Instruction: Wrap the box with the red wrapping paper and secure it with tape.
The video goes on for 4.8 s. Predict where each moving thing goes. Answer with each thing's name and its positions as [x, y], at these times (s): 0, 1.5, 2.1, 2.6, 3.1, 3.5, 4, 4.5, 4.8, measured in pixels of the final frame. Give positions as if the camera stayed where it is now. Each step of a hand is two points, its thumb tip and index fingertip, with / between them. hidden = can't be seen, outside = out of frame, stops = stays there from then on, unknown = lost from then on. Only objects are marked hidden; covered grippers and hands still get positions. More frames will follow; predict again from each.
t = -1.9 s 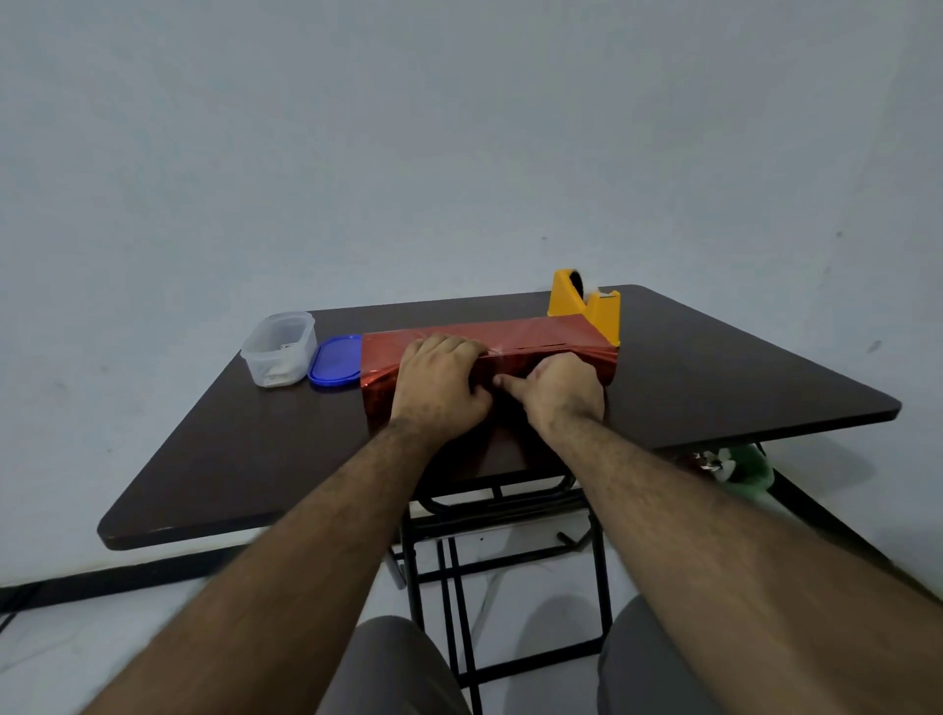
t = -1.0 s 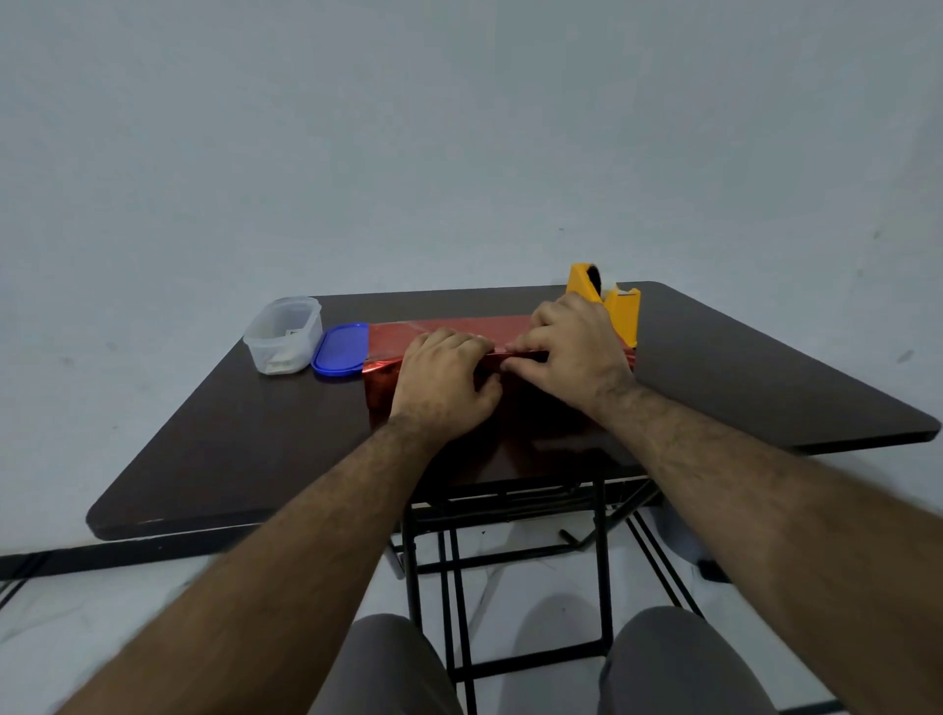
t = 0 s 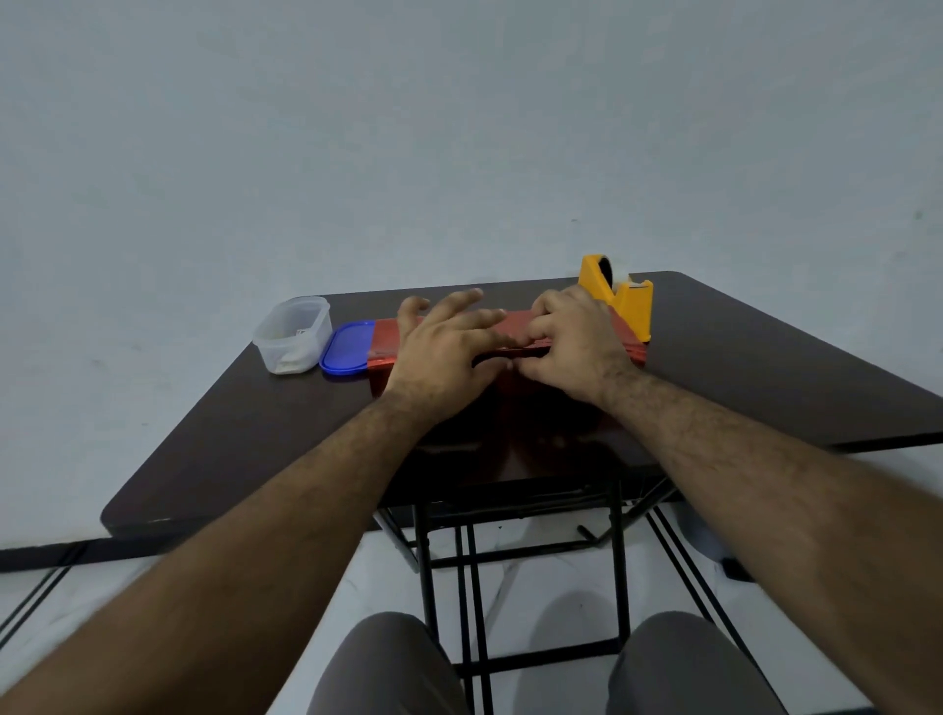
strip of clear tape: hidden hidden hidden hidden hidden hidden [640, 286] [646, 298] [659, 309]
left hand: [505, 359]/[504, 341] [511, 374]/[492, 346] [510, 353]/[498, 319] [571, 347]/[549, 336] [555, 352]/[544, 343] stops
right hand: [508, 362]/[517, 340] [509, 362]/[525, 345] [517, 361]/[536, 344] [631, 268]/[631, 289] [639, 280]/[654, 283] [637, 278]/[638, 277] [647, 303]/[644, 294] [642, 315]/[652, 304] [657, 314]/[655, 309]

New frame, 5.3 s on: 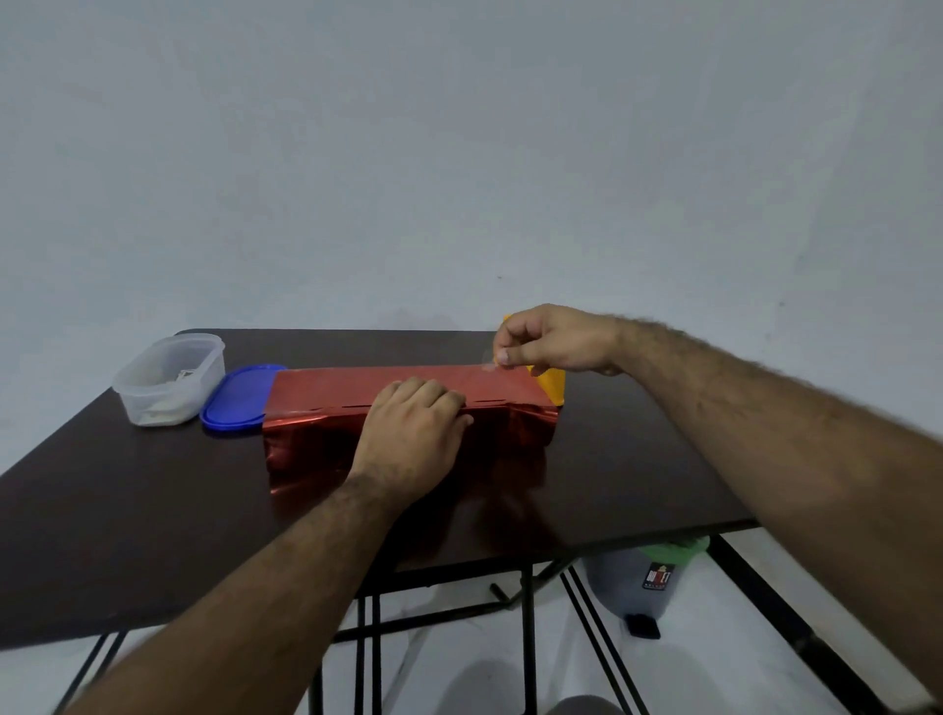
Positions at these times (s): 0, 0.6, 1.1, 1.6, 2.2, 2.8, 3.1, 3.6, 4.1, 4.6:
strip of clear tape: [492, 366] [478, 392] [477, 393] [478, 401] [477, 404] [483, 402] [484, 403] [484, 403] [484, 403] hidden
left hand: [463, 415]/[454, 403] [462, 415]/[455, 402] [461, 414]/[454, 403] [462, 414]/[453, 405] [460, 416]/[450, 406] [461, 415]/[452, 402] [461, 415]/[453, 401] [460, 415]/[451, 403] [459, 419]/[452, 405] [489, 427]/[484, 391]
right hand: [498, 360]/[498, 363] [485, 386]/[487, 389] [475, 388]/[488, 389] [476, 396]/[482, 402] [481, 396]/[499, 388] [484, 405]/[525, 402] [531, 393]/[558, 377] [493, 414]/[484, 406] [497, 414]/[511, 414] [497, 421]/[504, 410]

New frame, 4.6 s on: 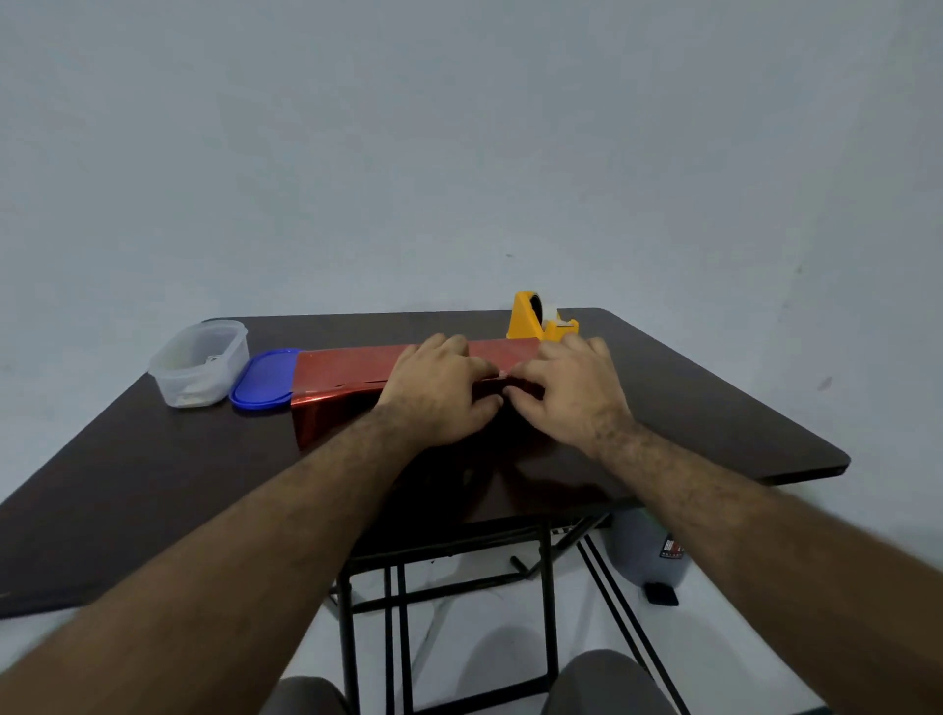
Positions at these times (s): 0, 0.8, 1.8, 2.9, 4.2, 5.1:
strip of clear tape: hidden hidden hidden [559, 307] [493, 316] [404, 313]
left hand: [502, 397]/[496, 364] [511, 419]/[494, 371] [447, 395]/[438, 372] [559, 339]/[535, 328] [478, 307]/[474, 312] [389, 321]/[399, 325]
right hand: [510, 390]/[517, 381] [498, 392]/[513, 381] [489, 384]/[500, 373] [571, 313]/[579, 308] [501, 314]/[500, 316] [441, 345]/[435, 339]

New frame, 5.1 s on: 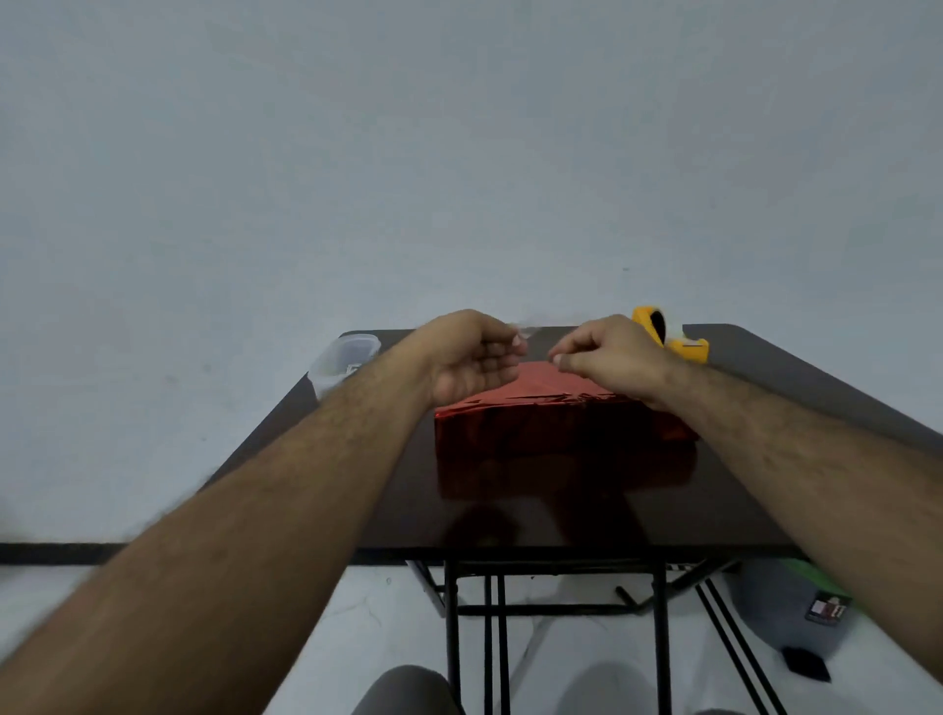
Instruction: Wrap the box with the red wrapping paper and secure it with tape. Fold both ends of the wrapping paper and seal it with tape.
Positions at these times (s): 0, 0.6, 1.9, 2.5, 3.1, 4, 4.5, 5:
strip of clear tape: [526, 333] [524, 384] [511, 402] [517, 401] [518, 403] [510, 397] [507, 401] hidden
left hand: [511, 340]/[520, 345] [499, 388]/[507, 387] [489, 377]/[476, 371] [528, 390]/[472, 388] [515, 399]/[470, 389] [507, 392]/[463, 371] [496, 389]/[477, 353] [536, 360]/[490, 375]
right hand: [558, 364]/[552, 358] [559, 426]/[532, 366] [540, 430]/[532, 399] [540, 427]/[533, 404] [531, 437]/[531, 395] [507, 436]/[534, 397] [516, 436]/[527, 402] [536, 397]/[534, 378]

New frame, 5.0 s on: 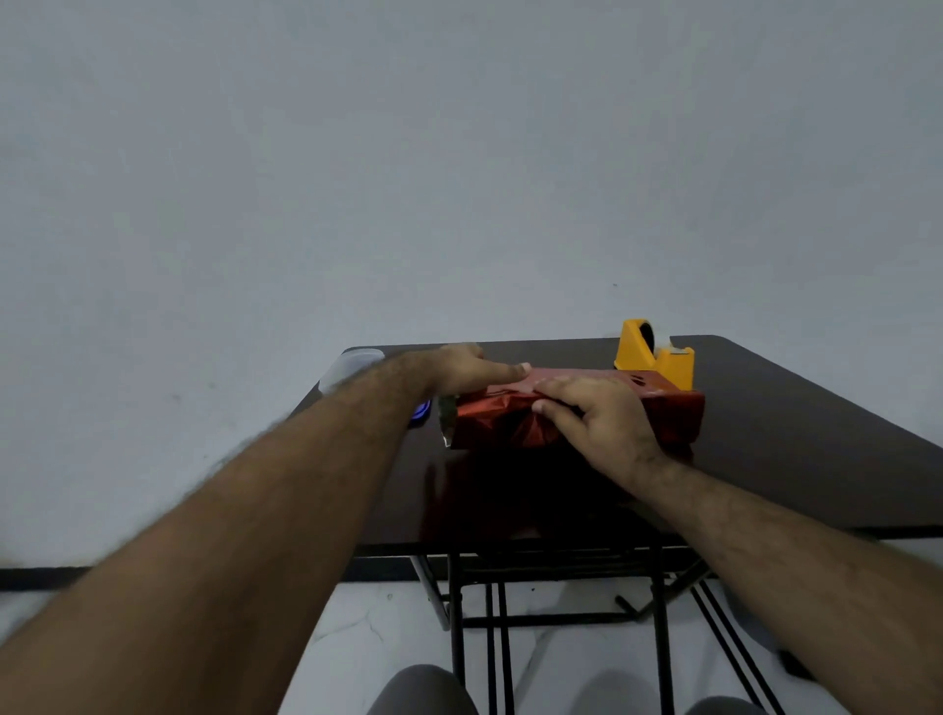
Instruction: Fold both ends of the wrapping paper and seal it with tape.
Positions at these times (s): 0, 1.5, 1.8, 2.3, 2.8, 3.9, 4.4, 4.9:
box wrapped in red foil paper: [572, 410] [520, 355] [540, 347] [538, 331] stops
left hand: [537, 366]/[492, 382] [513, 268]/[486, 238] [534, 261]/[493, 216] [522, 235]/[502, 221] [486, 246]/[476, 255] [490, 257]/[486, 265] [507, 266]/[515, 276] [511, 257]/[503, 249]
right hand: [537, 400]/[535, 383] [562, 188]/[544, 221] [593, 163]/[543, 217] [524, 268]/[524, 250] [535, 255]/[540, 252] [580, 262]/[575, 274] [559, 273]/[544, 264] [550, 232]/[537, 260]

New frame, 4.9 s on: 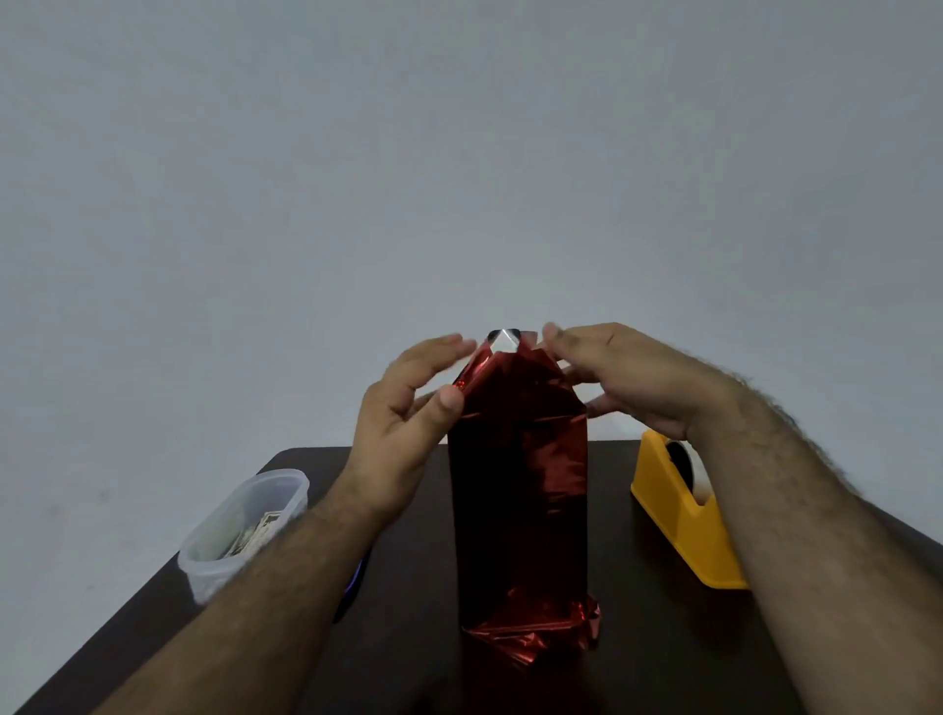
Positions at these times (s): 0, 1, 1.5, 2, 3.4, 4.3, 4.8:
box wrapped in red foil paper: [520, 504] [521, 503] [525, 505] [525, 512] [530, 519] [531, 527] [538, 530]
left hand: [471, 381]/[467, 351] [426, 387]/[423, 382] [470, 395]/[485, 392] [507, 425]/[502, 383] [542, 434]/[523, 356] [555, 431]/[522, 358] [562, 434]/[525, 366]
right hand: [540, 330]/[522, 368] [565, 376]/[564, 379] [559, 392]/[544, 387] [531, 434]/[517, 381] [543, 455]/[528, 372] [714, 441]/[720, 456] [733, 494]/[755, 507]

